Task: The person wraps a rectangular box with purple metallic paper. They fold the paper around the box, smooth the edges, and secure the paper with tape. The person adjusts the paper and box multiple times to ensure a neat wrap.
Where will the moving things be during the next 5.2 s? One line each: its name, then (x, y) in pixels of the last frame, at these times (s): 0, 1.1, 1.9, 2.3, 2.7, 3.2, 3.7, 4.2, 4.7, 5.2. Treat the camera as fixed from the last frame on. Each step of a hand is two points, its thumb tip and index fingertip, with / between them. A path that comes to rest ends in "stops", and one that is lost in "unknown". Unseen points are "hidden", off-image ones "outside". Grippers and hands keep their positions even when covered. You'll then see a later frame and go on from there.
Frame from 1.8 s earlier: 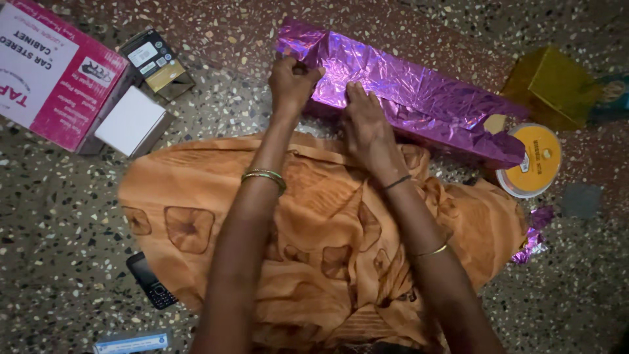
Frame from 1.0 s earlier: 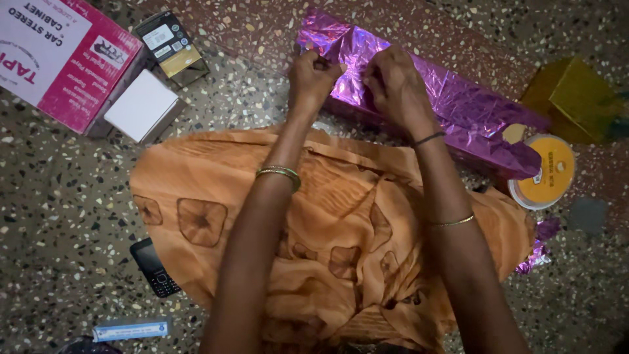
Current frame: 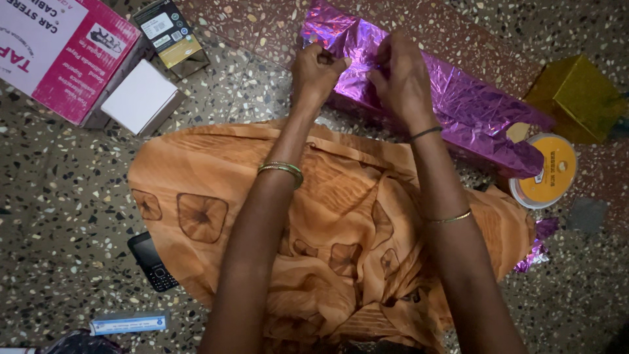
long box wrapped in purple metallic paper: (423, 94) (422, 92) (422, 97) (432, 102) (437, 106) (462, 115) (479, 124) (478, 111) (448, 98) (441, 108)
left hand: (348, 62)/(336, 64) (345, 60)/(333, 62) (345, 63)/(332, 64) (343, 66)/(332, 64) (341, 68)/(332, 69) (319, 32)/(299, 21) (492, 131)/(506, 98) (459, 153)/(442, 150) (396, 115)/(380, 115) (391, 110)/(389, 104)
right hand: (371, 72)/(383, 55) (364, 82)/(371, 65) (406, 137)/(453, 100) (377, 137)/(421, 94) (390, 143)/(429, 100) (554, 190)/(561, 186) (475, 183)/(467, 176) (488, 179)/(489, 169) (454, 55)/(464, 42) (427, 79)/(443, 74)

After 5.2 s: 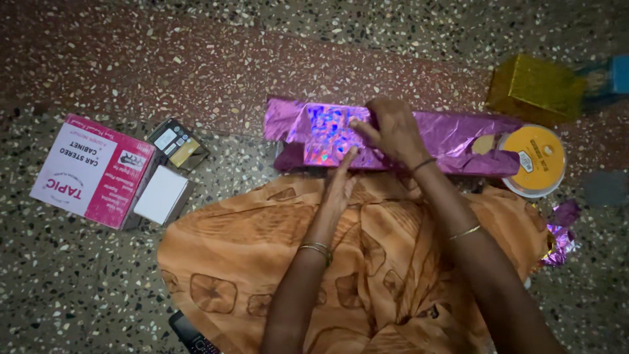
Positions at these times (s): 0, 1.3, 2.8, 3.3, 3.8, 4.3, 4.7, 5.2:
long box wrapped in purple metallic paper: (390, 138) (383, 119) (391, 112) (397, 114) (397, 116) (407, 113) (393, 113) (389, 112)
left hand: (352, 152)/(355, 147) (327, 146)/(327, 135) (447, 153)/(439, 111) (420, 133)/(408, 98) (352, 109)/(326, 80) (318, 102)/(291, 82) (400, 131)/(393, 96) (362, 103)/(332, 72)
right hand: (353, 125)/(370, 114) (369, 153)/(368, 120) (430, 149)/(452, 121) (414, 153)/(444, 123) (411, 152)/(443, 122) stops

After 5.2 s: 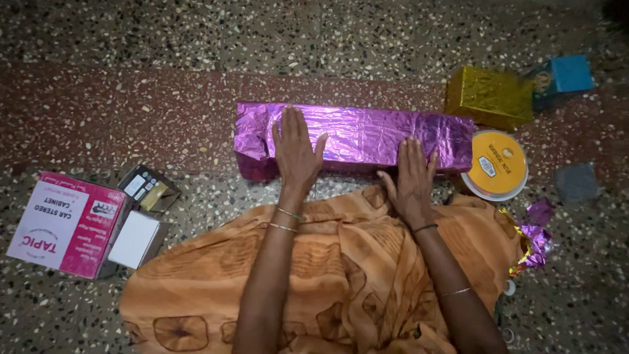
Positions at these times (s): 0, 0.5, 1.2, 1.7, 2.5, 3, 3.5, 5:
long box wrapped in purple metallic paper: (354, 139) (357, 139) (365, 138) (368, 137) (368, 136) (371, 135) (368, 135) (356, 143)
left hand: (326, 134)/(294, 109) (319, 130)/(277, 109) (309, 131)/(281, 106) (320, 131)/(283, 107) (324, 131)/(286, 107) (323, 132)/(287, 109) (323, 132)/(287, 110) (314, 144)/(277, 127)
right hand: (380, 171)/(406, 141) (380, 172)/(406, 142) (306, 149)/(332, 114) (315, 138)/(336, 107) (382, 137)/(412, 111) (409, 137)/(440, 115) (421, 137)/(454, 117) (459, 138)/(428, 133)

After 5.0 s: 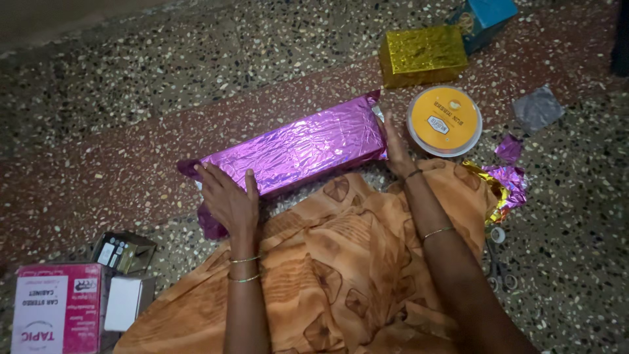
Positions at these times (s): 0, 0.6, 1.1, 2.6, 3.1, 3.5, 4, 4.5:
right hand: (391, 114)/(365, 116) (393, 113)/(364, 119) (385, 116)/(387, 100) (298, 151)/(311, 112) (324, 136)/(340, 102) (328, 132)/(347, 99) (331, 128)/(355, 95) (334, 126)/(358, 95)

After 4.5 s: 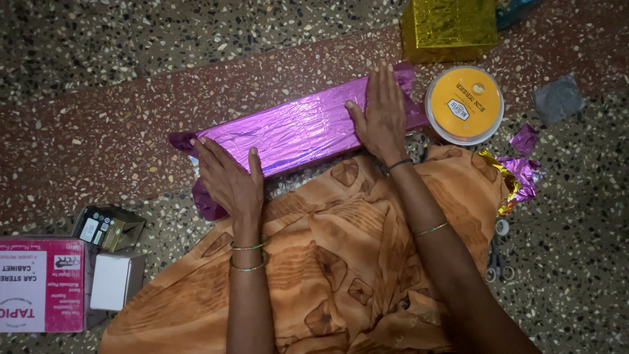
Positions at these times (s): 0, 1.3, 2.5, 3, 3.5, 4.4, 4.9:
left hand: (253, 147)/(202, 139) (220, 151)/(188, 142) (205, 156)/(231, 142) (178, 167)/(178, 161) (250, 159)/(216, 136) (222, 154)/(201, 135) (217, 154)/(198, 135)
right hand: (348, 100)/(378, 65) (370, 94)/(374, 76) (381, 96)/(377, 87) (380, 98)/(376, 88) stops

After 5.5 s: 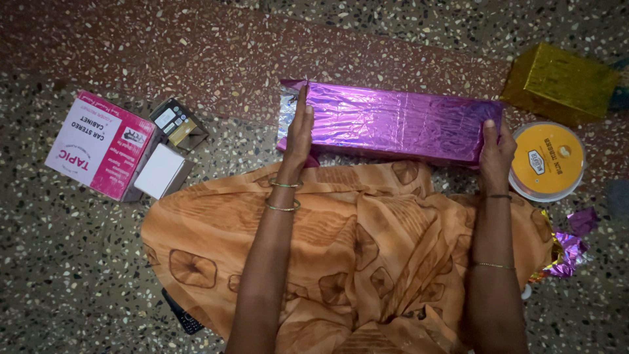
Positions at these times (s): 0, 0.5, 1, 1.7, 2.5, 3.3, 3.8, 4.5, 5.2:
long box wrapped in purple metallic paper: (395, 124) (392, 123) (395, 122) (403, 118) (433, 127) (438, 131) (457, 112) (390, 27) (483, 36)
left hand: (309, 105)/(304, 85) (304, 107)/(304, 87) (303, 102)/(306, 85) (311, 102)/(302, 84) (450, 170)/(462, 83) (451, 168)/(470, 87) (431, 161)/(432, 67) (385, 97)/(296, 21) (427, 155)/(351, 37)
right hand: (490, 120)/(485, 113) (506, 119)/(487, 118) (517, 123)/(478, 117) (524, 127)/(488, 122) (606, 161)/(557, 139) (599, 161)/(555, 137) (604, 162)/(556, 138) (566, 153)/(528, 141) (435, 136)/(464, 105)

